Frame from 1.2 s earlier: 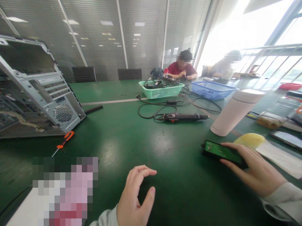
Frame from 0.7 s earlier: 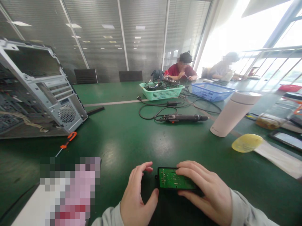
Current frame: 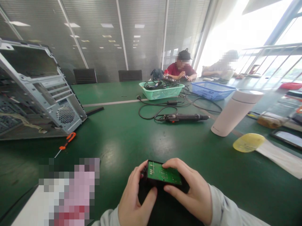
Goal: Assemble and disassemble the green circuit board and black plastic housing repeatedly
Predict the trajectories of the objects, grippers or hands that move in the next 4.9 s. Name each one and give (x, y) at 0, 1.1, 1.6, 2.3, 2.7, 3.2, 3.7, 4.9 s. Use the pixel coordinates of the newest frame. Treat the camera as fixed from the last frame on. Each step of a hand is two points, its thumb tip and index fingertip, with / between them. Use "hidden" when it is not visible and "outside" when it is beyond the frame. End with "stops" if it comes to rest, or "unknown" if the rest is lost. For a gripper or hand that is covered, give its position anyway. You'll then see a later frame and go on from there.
green circuit board with display: (164, 174) hidden (170, 177) (170, 177) (171, 180) (165, 191) (154, 171) (147, 172)
black plastic housing: (163, 180) (172, 171) (168, 174) (169, 176) (166, 168) (164, 172) (179, 168) (182, 171)
left hand: (149, 184)/(146, 164) (147, 187)/(145, 162) (151, 184)/(154, 172) (151, 184)/(154, 174) (151, 186)/(154, 176) (156, 191)/(158, 181) (151, 183)/(145, 168) (140, 165)/(151, 174)
right hand: (165, 185)/(162, 170) (174, 163)/(168, 167) (172, 184)/(164, 170) (167, 186)/(166, 168) (169, 189)/(165, 169) (171, 195)/(162, 178) (171, 179)/(170, 154) (178, 156)/(170, 179)

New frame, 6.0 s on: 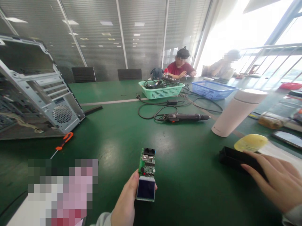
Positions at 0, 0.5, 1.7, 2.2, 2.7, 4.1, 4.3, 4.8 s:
green circuit board with display: (147, 175) (148, 172) (161, 199) (161, 184) (163, 183) (181, 178) (179, 169) (253, 146)
left hand: (137, 167)/(151, 172) (140, 171)/(148, 168) (152, 204)/(160, 184) (152, 196)/(154, 175) (151, 195)/(155, 174) (150, 191)/(154, 167) (151, 190)/(156, 167) (150, 191)/(156, 169)
right hand: (242, 163)/(240, 155) (232, 160)/(239, 147) (168, 210)/(160, 183) (174, 189)/(169, 183) (176, 187)/(171, 183) (178, 160)/(166, 181) (186, 160)/(176, 165) (252, 150)/(251, 141)

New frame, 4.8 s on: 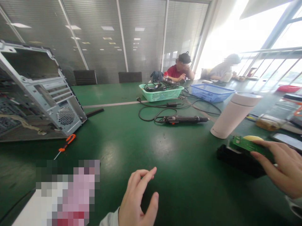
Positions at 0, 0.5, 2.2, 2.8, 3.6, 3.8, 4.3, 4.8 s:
green circuit board with display: (250, 148) (248, 151) (235, 159) (156, 171) (159, 173) (160, 174) (167, 166) (174, 158)
black plastic housing: (243, 161) (243, 161) (238, 163) (158, 176) (161, 178) (162, 179) (171, 169) (177, 160)
left hand: (151, 191)/(157, 169) (150, 191)/(157, 170) (150, 188)/(155, 169) (143, 178)/(140, 161) (146, 180)/(142, 163) (145, 181)/(143, 165) (139, 178)/(146, 164) (144, 178)/(150, 167)
right hand: (249, 151)/(248, 142) (246, 155)/(245, 146) (232, 167)/(235, 154) (165, 181)/(159, 161) (166, 186)/(157, 167) (165, 186)/(157, 169) (171, 159)/(162, 168) (177, 158)/(168, 167)

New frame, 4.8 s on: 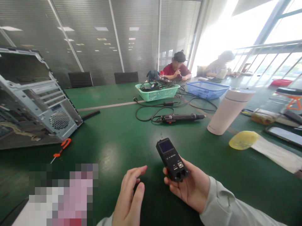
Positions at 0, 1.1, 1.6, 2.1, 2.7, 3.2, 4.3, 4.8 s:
green circuit board with display: (171, 158) (160, 175) (162, 178) (162, 181) (161, 194) (149, 178) (140, 175) (142, 175)
black plastic housing: (172, 160) (160, 177) (161, 175) (162, 176) (156, 175) (173, 170) (173, 168) (175, 157)
left hand: (140, 180)/(146, 169) (144, 184)/(144, 167) (144, 185)/(146, 174) (144, 186)/(147, 175) (152, 197)/(154, 178) (142, 192)/(138, 174) (136, 172)/(148, 172) (138, 173)/(148, 172)
right hand: (174, 158)/(165, 167) (166, 181)/(159, 167) (166, 186)/(158, 165) (162, 190)/(159, 169) (163, 201)/(157, 180) (167, 180)/(166, 152) (169, 158)/(162, 177) (179, 153)/(174, 151)

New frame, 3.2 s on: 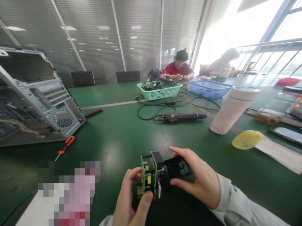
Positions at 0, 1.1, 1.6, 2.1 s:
green circuit board with display: (151, 175) (143, 172) stops
black plastic housing: (176, 168) (175, 166) (177, 155) (232, 150)
left hand: (144, 188)/(141, 171) (138, 170)/(150, 169) stops
right hand: (170, 178)/(169, 150) (172, 156)/(164, 174) (181, 151)/(176, 150) (230, 147)/(235, 147)

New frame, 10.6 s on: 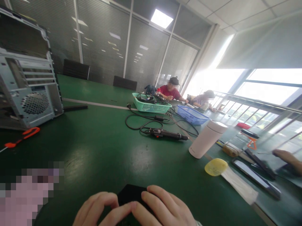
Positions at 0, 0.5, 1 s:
black plastic housing: (132, 195) (152, 183) (158, 184)
right hand: (140, 220)/(132, 204) (147, 197)/(151, 164) (166, 172)/(148, 180)

